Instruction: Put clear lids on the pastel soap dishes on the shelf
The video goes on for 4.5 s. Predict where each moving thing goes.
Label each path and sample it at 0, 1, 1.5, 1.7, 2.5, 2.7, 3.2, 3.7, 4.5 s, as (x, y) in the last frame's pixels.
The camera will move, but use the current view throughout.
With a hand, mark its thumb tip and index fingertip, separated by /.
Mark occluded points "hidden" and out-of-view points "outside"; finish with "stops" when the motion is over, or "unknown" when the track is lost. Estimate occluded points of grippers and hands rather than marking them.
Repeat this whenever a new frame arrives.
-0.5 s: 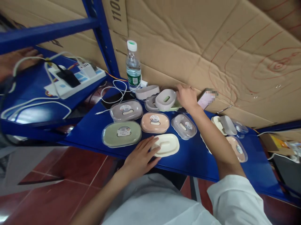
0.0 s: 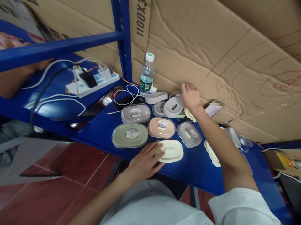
lilac slotted soap dish insert: (174, 107) (174, 107) (174, 107) (174, 107) (191, 130) (189, 151) (175, 152) (175, 158) (172, 164)
clear lid with sticker: (178, 95) (201, 169) (208, 162) (208, 162) (208, 162) (208, 162) (208, 162) (203, 157) (172, 166)
left hand: (163, 162)/(164, 154) (161, 162)/(164, 158) (161, 162)/(165, 158) (161, 162)/(165, 158) (159, 164)/(164, 146) (160, 164)/(165, 144) (161, 166)/(166, 153) (162, 166)/(165, 156) (164, 168)/(164, 144)
right hand: (184, 92)/(182, 90) (192, 171)/(197, 158) (203, 151)/(205, 139) (197, 139)/(192, 131) (192, 145)/(187, 138) (187, 164)/(187, 159) (172, 166)/(165, 160) (199, 164)/(203, 153) (171, 171)/(167, 160)

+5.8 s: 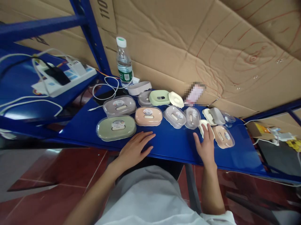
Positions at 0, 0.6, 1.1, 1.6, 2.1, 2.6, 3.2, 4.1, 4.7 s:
green slotted soap dish insert: (159, 97) (159, 96) (168, 128) (159, 135) (157, 137) (157, 140) (159, 137) (163, 138) (162, 138)
cream soap dish base: (176, 99) (176, 99) (176, 99) (176, 99) (170, 98) (171, 98) (161, 139) stops
left hand: (151, 145)/(155, 134) (152, 145)/(155, 139) (151, 148)/(152, 132) (153, 150)/(157, 140) (150, 148)/(153, 142) (146, 153)/(150, 147) (148, 151)/(151, 145) (156, 151)/(158, 143) (154, 149)/(156, 133)
right hand: (194, 134)/(202, 123) (167, 107)/(163, 100) (174, 140)/(167, 134) (168, 144)/(161, 138) (173, 102)/(172, 99) (176, 97)/(176, 97) (172, 140)/(165, 138) (177, 113)/(173, 107) (170, 102)/(170, 89)

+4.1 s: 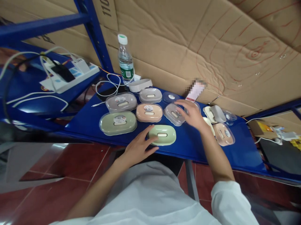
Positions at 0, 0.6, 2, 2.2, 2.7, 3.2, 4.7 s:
green slotted soap dish insert: (162, 134) (160, 133) (162, 141) (162, 141) (161, 141) (161, 140) (208, 130)
clear lid with sticker: (171, 97) (170, 94) (161, 139) (162, 140) (161, 141) (161, 140) (209, 129)
left hand: (156, 147)/(158, 139) (154, 145)/(156, 130) (154, 148)/(155, 128) (155, 151)/(155, 129) (156, 151)/(157, 130) (156, 149)/(157, 130) (155, 145)/(159, 136)
right hand: (177, 110)/(173, 104) (170, 100)/(171, 87) (159, 153)/(159, 137) (159, 153)/(161, 136) (161, 157)/(160, 139) (162, 153)/(160, 138) (199, 138)/(211, 127)

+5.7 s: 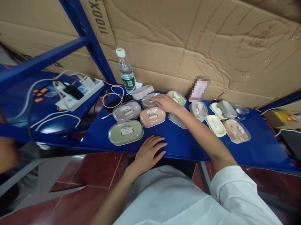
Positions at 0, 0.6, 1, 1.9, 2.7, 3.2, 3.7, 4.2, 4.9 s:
gray slotted soap dish insert: (150, 101) (158, 94) (177, 97) (166, 93) (170, 95) (166, 138) (167, 141) stops
cream soap dish base: hidden (158, 105) (158, 105) (168, 113) (167, 141) stops
clear lid with sticker: hidden hidden hidden (149, 102) (149, 102) (149, 102) (149, 102) (149, 102) (151, 92)
lilac slotted soap dish insert: (142, 92) (142, 92) (142, 92) (142, 92) (142, 92) (142, 92) (144, 96) (157, 93) (161, 95)
left hand: (164, 151)/(167, 145) (164, 151)/(168, 145) (164, 150)/(168, 144) (160, 148)/(159, 133) (162, 151)/(159, 133) (162, 152)/(167, 141) (162, 151)/(165, 141) stops
right hand: (157, 103)/(150, 101) (162, 98)/(163, 97) (178, 105)/(176, 100) (174, 119)/(172, 118) (175, 103)/(170, 101) (175, 152)/(167, 150) (151, 101)/(144, 97) (162, 97)/(155, 94) (148, 97)/(144, 84)

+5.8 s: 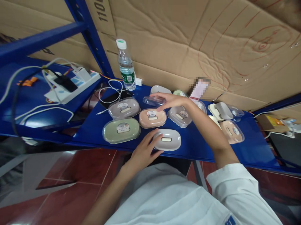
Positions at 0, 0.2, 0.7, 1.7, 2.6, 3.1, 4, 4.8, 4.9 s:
gray slotted soap dish insert: (167, 139) (167, 140) (165, 143) (157, 98) (149, 99) stops
clear lid with sticker: (154, 101) (169, 120) (165, 141) (157, 97) (149, 98) stops
lilac slotted soap dish insert: (160, 91) (160, 91) (160, 91) hidden (163, 86) (172, 124) (187, 142) (188, 142) (184, 140)
cream soap dish base: (215, 122) (215, 122) (215, 122) (215, 122) (215, 122) (215, 122) (215, 122) (187, 142) (184, 141)
left hand: (161, 150)/(163, 135) (161, 150)/(155, 128) (162, 152)/(160, 131) (158, 147)/(161, 134) (158, 147)/(162, 140) (160, 154)/(159, 142) (177, 152)/(182, 147) (179, 149)/(182, 141) (175, 149)/(177, 143)
right hand: (157, 112)/(148, 97) (168, 134)/(161, 112) (167, 157)/(158, 144) (154, 105)/(156, 94) (169, 94)/(167, 91) (180, 139)/(174, 133) (201, 155)/(201, 144) (191, 156)/(190, 145) (190, 155)/(188, 144)

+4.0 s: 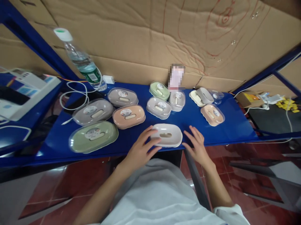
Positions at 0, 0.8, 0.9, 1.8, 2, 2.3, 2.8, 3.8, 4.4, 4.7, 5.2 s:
lilac slotted soap dish insert: (166, 134) (170, 134) (166, 133) (158, 134) (158, 134) (158, 134) (158, 137) (153, 138) (137, 85) (133, 84) (136, 89)
cream soap dish base: (166, 140) (170, 134) (166, 134) (158, 134) (158, 135) (158, 134) hidden hidden hidden hidden hidden
clear lid with sticker: (217, 95) (217, 95) (217, 95) (217, 95) (216, 96) (216, 99) (158, 136) (153, 137) (137, 84) (133, 84) (136, 87)
left hand: (158, 146)/(162, 141) (162, 142)/(164, 134) (158, 144)/(160, 137) (150, 145)/(151, 138) (150, 145)/(151, 137) (150, 145)/(151, 138) (151, 147)/(148, 129) (150, 148)/(148, 128) (146, 143)/(149, 134) stops
right hand: (185, 144)/(184, 133) (175, 147)/(173, 137) (174, 146)/(170, 136) (218, 94)/(217, 90) (214, 98)/(215, 94) (216, 99)/(221, 95) (161, 150)/(159, 133) (157, 149)/(151, 133) (134, 90)/(135, 78) (134, 91)/(134, 77) (165, 94)/(160, 90)

